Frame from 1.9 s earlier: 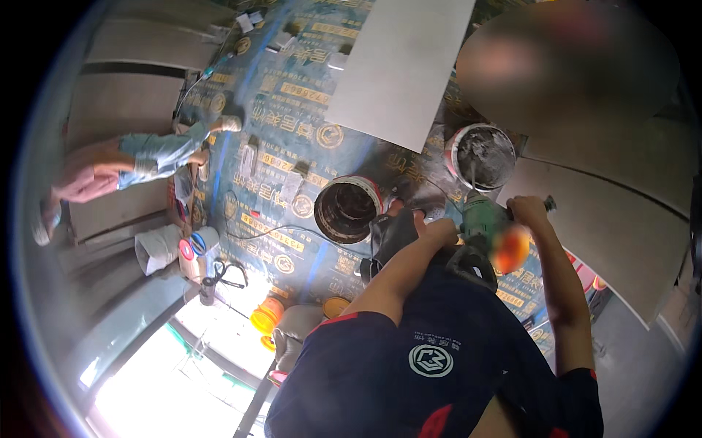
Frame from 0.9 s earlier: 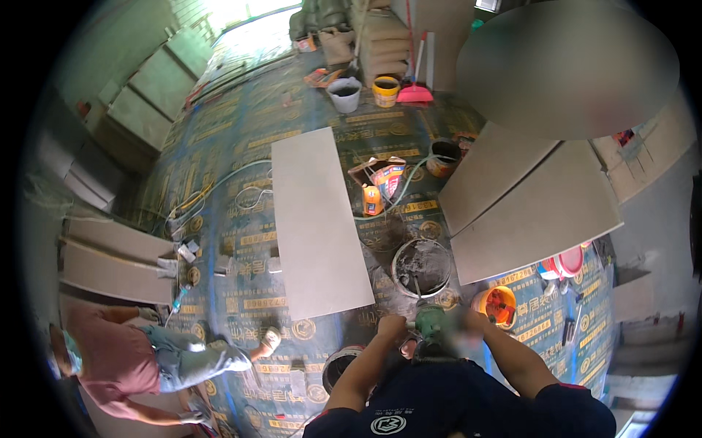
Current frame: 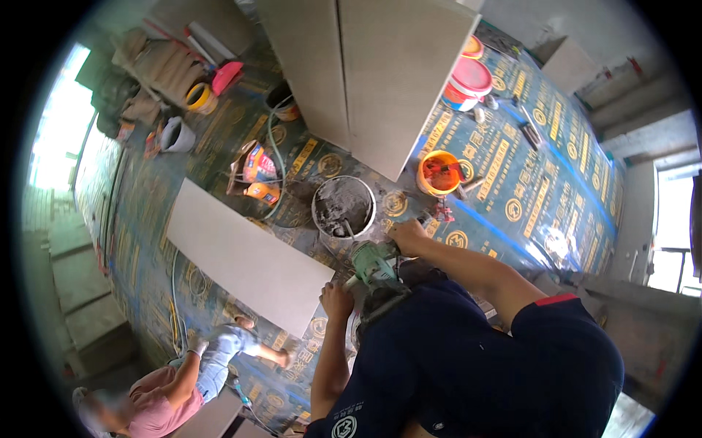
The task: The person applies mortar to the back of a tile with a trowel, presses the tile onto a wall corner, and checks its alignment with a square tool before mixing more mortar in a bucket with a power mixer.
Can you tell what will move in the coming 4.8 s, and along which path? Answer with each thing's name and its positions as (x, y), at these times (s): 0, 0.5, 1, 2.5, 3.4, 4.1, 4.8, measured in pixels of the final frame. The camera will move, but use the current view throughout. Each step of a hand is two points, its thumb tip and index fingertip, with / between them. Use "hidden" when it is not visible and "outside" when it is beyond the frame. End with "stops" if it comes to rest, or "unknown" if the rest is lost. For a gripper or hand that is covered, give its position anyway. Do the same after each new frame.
green power mixer: (373, 266) (345, 258) (330, 237) (324, 239) (320, 240) (364, 223) (368, 224)
left hand: (349, 290)/(342, 285) (311, 295)/(314, 290) (297, 238)/(294, 255) (279, 241)/(286, 255) (274, 266)/(283, 270) (335, 257)/(335, 263) (347, 253)/(341, 262)
right hand: (402, 246)/(398, 240) (369, 245)/(366, 236) (352, 222)/(350, 213) (364, 216)/(359, 210) (346, 220)/(343, 207) (374, 204)/(366, 197) (377, 208)/(372, 204)

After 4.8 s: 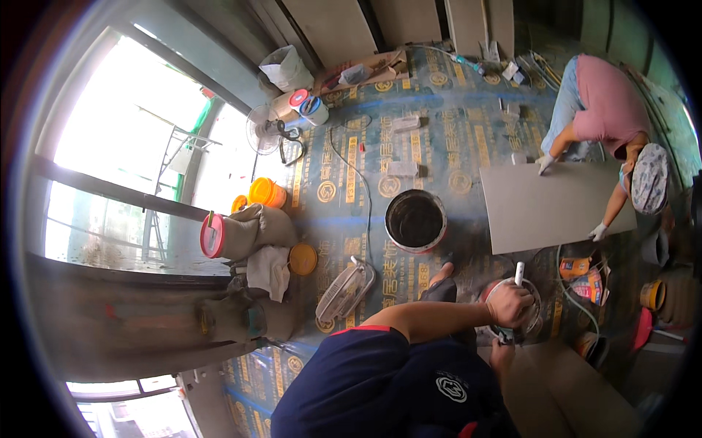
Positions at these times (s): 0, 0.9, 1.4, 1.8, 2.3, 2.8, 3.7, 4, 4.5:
green power mixer: (507, 332) (502, 322) (492, 320) (477, 309) (447, 308) (417, 315) (407, 313) (411, 309) (456, 291)
small gray water scoop: hidden hidden hidden hidden hidden hidden hidden (564, 206) (578, 210)
left hand: (526, 315)/(526, 304) (387, 267)/(385, 268) (386, 215)/(384, 217) (406, 225)/(406, 222) (549, 239)/(543, 237) (552, 206)/(553, 208) (562, 207)/(563, 207) (567, 203)/(567, 201) (584, 201)/(587, 205)
right hand: (497, 339)/(501, 337) (471, 352)/(495, 350) (469, 343)/(486, 349) (464, 336)/(469, 338) (443, 332)/(448, 334) (423, 341)/(427, 343) (413, 340)/(416, 343) (411, 335)/(415, 338) (446, 314)/(453, 320)

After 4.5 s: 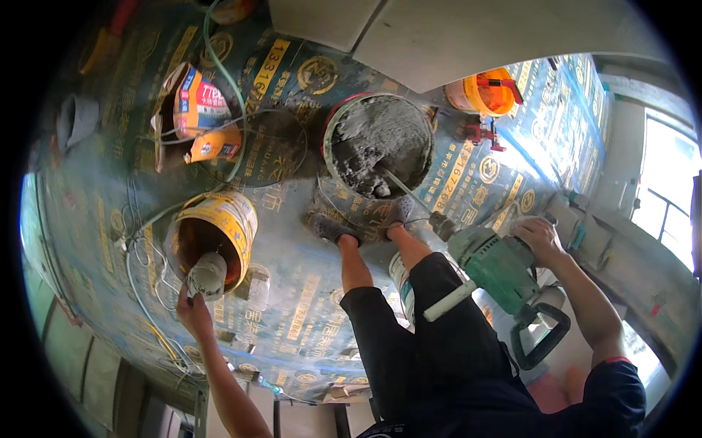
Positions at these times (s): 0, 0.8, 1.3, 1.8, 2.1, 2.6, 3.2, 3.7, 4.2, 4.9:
green power mixer: (496, 268) (477, 274) (481, 276) (486, 274) (487, 274) (483, 276) (479, 274) (493, 264) (510, 265) (464, 265)
small gray water scoop: (207, 275) (323, 206) (348, 183) (360, 169) (362, 166) (360, 166) (313, 206) (200, 268) (222, 247) hidden
left hand: (198, 293)/(188, 279) (310, 205)/(302, 193) (337, 180)/(330, 181) (344, 173)/(335, 176) (347, 170)/(337, 174) (350, 168)/(337, 172) (293, 217)/(285, 206) (199, 294)/(194, 293) (215, 262)/(211, 259) (441, 288)/(423, 283)
right hand: (522, 248)/(517, 233) (506, 257)/(506, 241) (503, 257)/(502, 243) (507, 253)/(506, 241) (507, 253)/(507, 240) (508, 256)/(506, 241) (511, 252)/(508, 241) (522, 242)/(519, 233) (529, 238)/(525, 231) (494, 250)/(488, 236)

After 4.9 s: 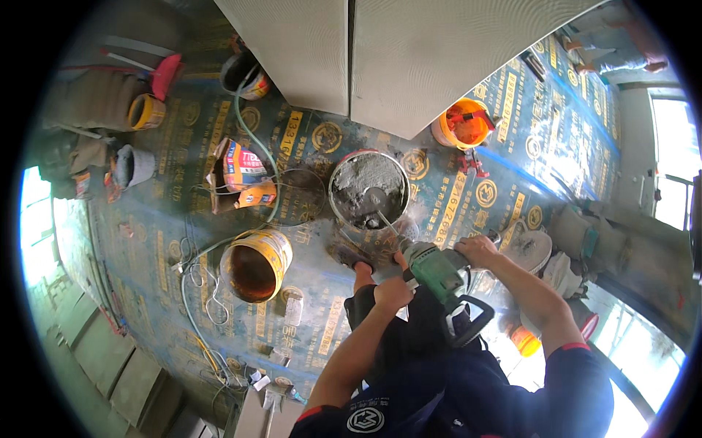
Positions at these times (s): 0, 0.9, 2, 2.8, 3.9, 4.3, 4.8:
green power mixer: (435, 274) (427, 258) (427, 254) (415, 258) (431, 261) (432, 255) (430, 253)
right hand: (465, 261)/(458, 249) (455, 233)/(450, 227) (462, 231)/(454, 224) (450, 230)/(446, 225) (466, 237)/(464, 225) (466, 233)/(464, 223) (466, 228)/(459, 218)

